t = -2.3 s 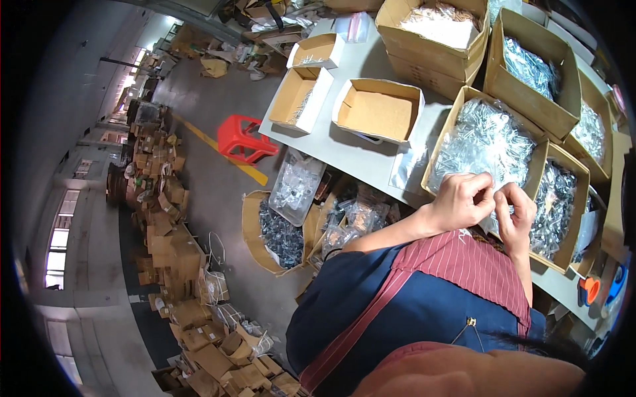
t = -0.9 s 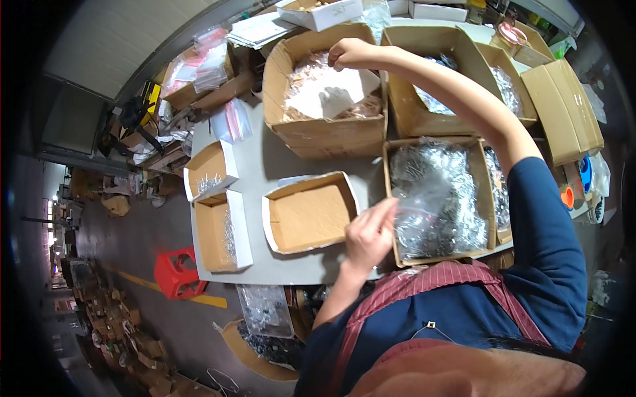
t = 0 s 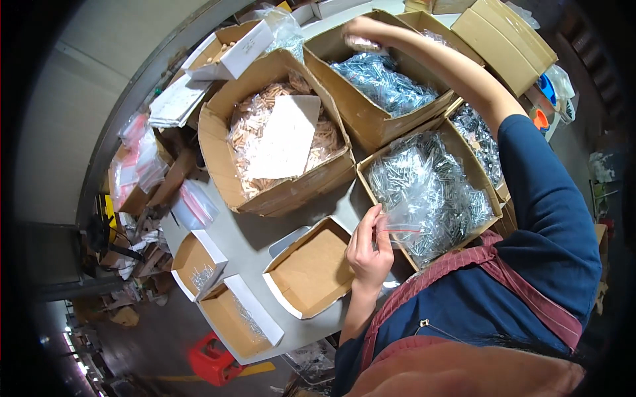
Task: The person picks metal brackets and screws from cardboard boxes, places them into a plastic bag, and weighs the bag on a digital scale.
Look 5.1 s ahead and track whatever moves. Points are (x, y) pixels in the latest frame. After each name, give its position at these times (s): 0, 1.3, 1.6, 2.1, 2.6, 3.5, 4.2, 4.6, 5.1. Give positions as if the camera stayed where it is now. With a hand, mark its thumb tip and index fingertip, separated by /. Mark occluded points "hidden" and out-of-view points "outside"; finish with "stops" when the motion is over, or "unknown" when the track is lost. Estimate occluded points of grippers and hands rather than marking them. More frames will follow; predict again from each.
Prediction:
large clear zip bag: (409, 213) (477, 194) (475, 208) (446, 330) (424, 283) (433, 278) (422, 274) (413, 275) (413, 269)
packet of wooden dowels: (364, 44) (505, 144) (481, 147) (310, 261) (336, 263) stops
packet of bluish screws: hidden (490, 135) (461, 148) (306, 272) (303, 266) stops
packet of white caps: hidden hidden hidden hidden hidden hidden (515, 108) (515, 114) (512, 124)
left hand: (382, 221)/(379, 209) (470, 186)/(462, 185) (463, 239)/(462, 233) (439, 337)/(438, 332) (404, 271)/(401, 279) (406, 271)/(397, 275) (396, 267)/(386, 272) (388, 270)/(376, 275) (390, 266)/(378, 269)
right hand: (342, 34)/(346, 41) (499, 128)/(496, 132) (469, 134)/(468, 140) (292, 261)/(292, 259) (441, 78)/(427, 78) (428, 48)/(411, 50) (526, 105)/(512, 100) (515, 104)/(511, 116) (504, 120)/(499, 115)

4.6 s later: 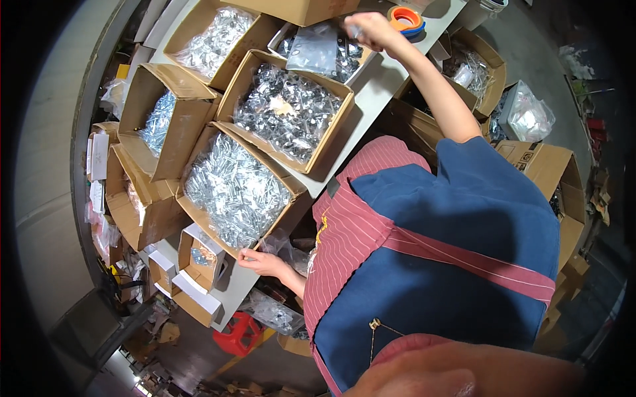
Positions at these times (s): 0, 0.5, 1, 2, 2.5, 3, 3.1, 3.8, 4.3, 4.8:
large clear zip bag: (278, 245) (276, 241) (279, 246) (282, 248) (275, 279) (286, 270) (289, 274) (273, 297) (278, 291) (291, 301)
packet of white caps: (356, 33) (343, 52) (328, 74) (250, 156) hidden hidden hidden hidden hidden hidden
packet of black parts: hidden (353, 46) (329, 76) (250, 154) hidden hidden hidden hidden hidden hidden
packet of silver screws: hidden hidden hidden hidden (215, 220) (187, 302) (192, 313) stops
left hand: (243, 250)/(243, 252) (242, 247)/(241, 248) (244, 251)/(242, 251) (254, 244)/(250, 241) (246, 287)/(244, 283) (266, 269)/(267, 266) (269, 272)/(271, 270) (255, 300)/(254, 298) (283, 296)/(280, 294) (303, 304)/(296, 303)
right hand: (349, 21)/(352, 37) (355, 42)/(351, 37) (318, 64)/(328, 65) (231, 157)/(240, 156) (225, 177)/(231, 165) (188, 265)/(181, 255) (194, 270)/(187, 261) (269, 291)/(265, 291) (219, 245)/(214, 246) (210, 249)/(205, 248)

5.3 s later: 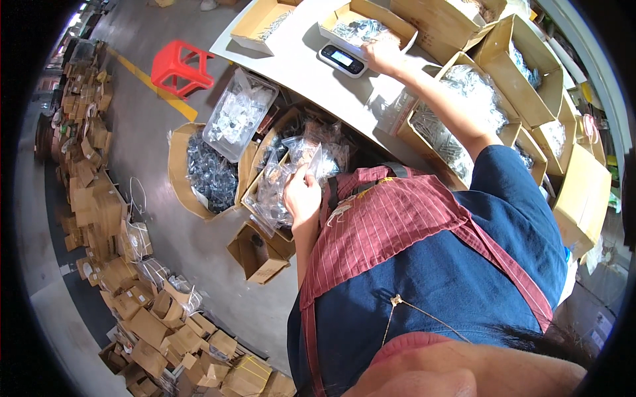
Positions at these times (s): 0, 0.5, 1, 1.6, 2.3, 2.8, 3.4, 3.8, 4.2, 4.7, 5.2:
large clear zip bag: (309, 161) (315, 145) (326, 149) (306, 127) (330, 107) (341, 127) (348, 106) (364, 88) (355, 84) (348, 90) (345, 93)
packet of wooden dowels: (387, 39) (387, 39) (387, 39) (380, 37) (362, 37) (354, 95) (351, 102) (362, 83) (352, 85) hidden hidden
packet of bluish screws: (369, 29) (369, 29) (369, 29) (369, 29) (369, 29) (369, 29) (369, 29) (361, 31) (378, 25) (351, 52) (345, 67)
left hand: (309, 175)/(305, 163) (321, 155)/(317, 144) (308, 161)/(301, 145) (295, 137)/(290, 127) (317, 113)/(313, 106) (328, 109)/(327, 104) (337, 97)/(336, 93) (342, 85)/(344, 77) (335, 76)/(333, 75) (329, 76)/(329, 74) (326, 82)/(329, 76)
right hand: (367, 53)/(369, 51) (332, 156)/(328, 150) (351, 90)/(342, 92) (371, 45)/(383, 31) (366, 32)/(355, 24) (366, 91)/(349, 91) (355, 75)/(347, 59) (366, 29)/(368, 25) (383, 21)/(384, 14) (360, 44)/(355, 41) (355, 55)/(347, 52)

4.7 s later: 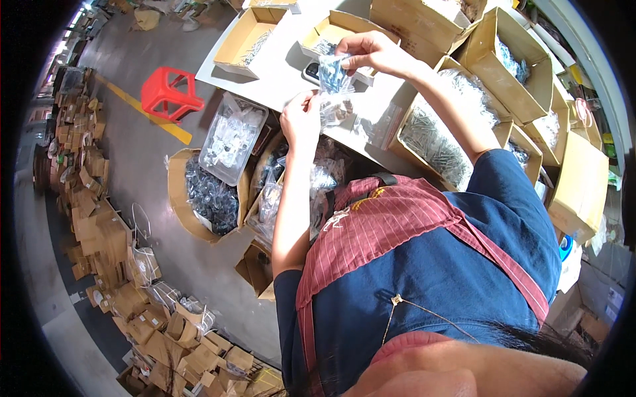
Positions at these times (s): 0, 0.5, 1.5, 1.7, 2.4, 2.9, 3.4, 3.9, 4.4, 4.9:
large clear zip bag: (335, 109) (332, 113) (336, 115) (342, 116) (329, 111) (323, 116) (334, 125) (338, 111) (353, 110) (344, 110)
packet of bluish screws: (333, 73) (329, 90) (331, 117) (333, 115) hidden hidden hidden hidden hidden hidden
packet of silver screws: (324, 47) (324, 47) (323, 48) (329, 35) (332, 102) (324, 113) (336, 131) hidden hidden hidden
left hand: (315, 98)/(314, 95) (313, 104)/(315, 97) (324, 107)/(324, 104) (323, 106)/(322, 102) (312, 100)/(314, 99) (313, 107)/(314, 103) (314, 104)/(316, 102) (318, 107)/(314, 104) (332, 101)/(332, 100) (324, 97)/(324, 94)
right hand: (342, 63)/(336, 60) (338, 76)/(329, 73) (326, 42)/(328, 33) (333, 29)/(337, 23) (341, 95)/(335, 88) (333, 119)/(331, 107) (344, 121)/(347, 126) (355, 95)/(351, 92) (365, 46)/(371, 43) (358, 48)/(354, 42)

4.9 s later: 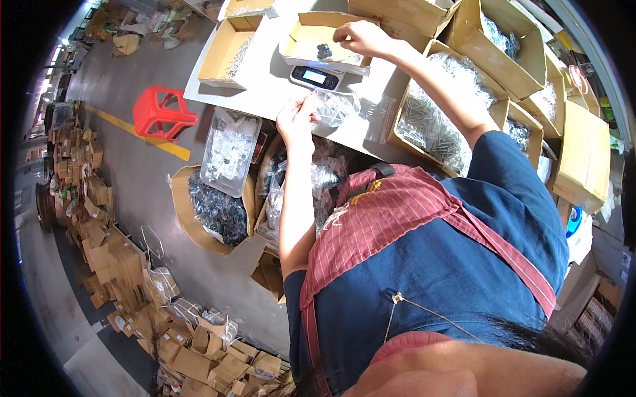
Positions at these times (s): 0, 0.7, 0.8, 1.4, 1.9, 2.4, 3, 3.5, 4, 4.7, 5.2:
large clear zip bag: (334, 108) (329, 111) (333, 110) (328, 115) (320, 104) (326, 118) (327, 114) (325, 114) (323, 116) (320, 115) (313, 117)
packet of white caps: hidden hidden hidden hidden hidden (336, 53) (320, 57) (349, 68) (339, 79) (320, 110) hidden
packet of black parts: (324, 51) (315, 53) (319, 61) (331, 112) (321, 111) (327, 116) (332, 115) (332, 115) (329, 116) hidden hidden
left hand: (312, 98)/(312, 96) (307, 103)/(307, 101) (309, 98)/(311, 96) (309, 104)/(301, 99) (298, 109)/(292, 109) (306, 112)/(304, 115) (308, 108)/(305, 105) (311, 107)/(305, 103) (306, 108)/(302, 106) (302, 105)/(302, 100) (290, 115)/(285, 112)
right hand: (339, 44)/(334, 39) (318, 41)/(314, 46) (323, 47)/(321, 54) (347, 102)/(341, 98) (341, 74)/(335, 72) (344, 54)/(345, 51) (326, 58)/(319, 59) (348, 54)/(354, 63) (325, 73)/(330, 82) (327, 115)/(320, 110) (330, 117)/(340, 106)

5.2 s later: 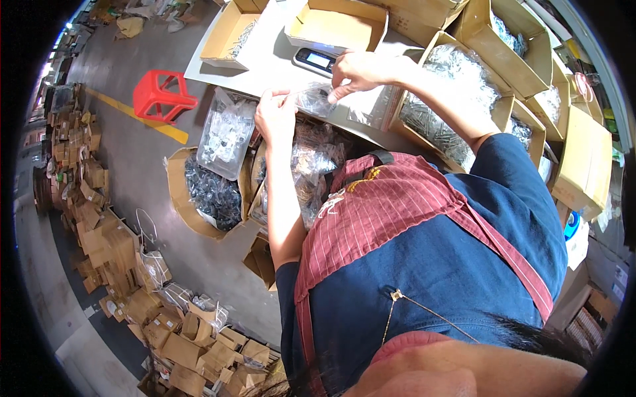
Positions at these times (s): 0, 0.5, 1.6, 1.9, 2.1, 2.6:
left hand: (291, 96)/(287, 93) (301, 90)/(297, 90) (302, 84)/(299, 84) (303, 84)/(299, 84) (299, 84)/(295, 85) (298, 85)/(293, 87)
right hand: (332, 100)/(344, 90) (327, 99)/(320, 86) (318, 87)/(318, 82) (312, 88)/(314, 78) (310, 87)/(312, 79) (308, 88)/(312, 83)

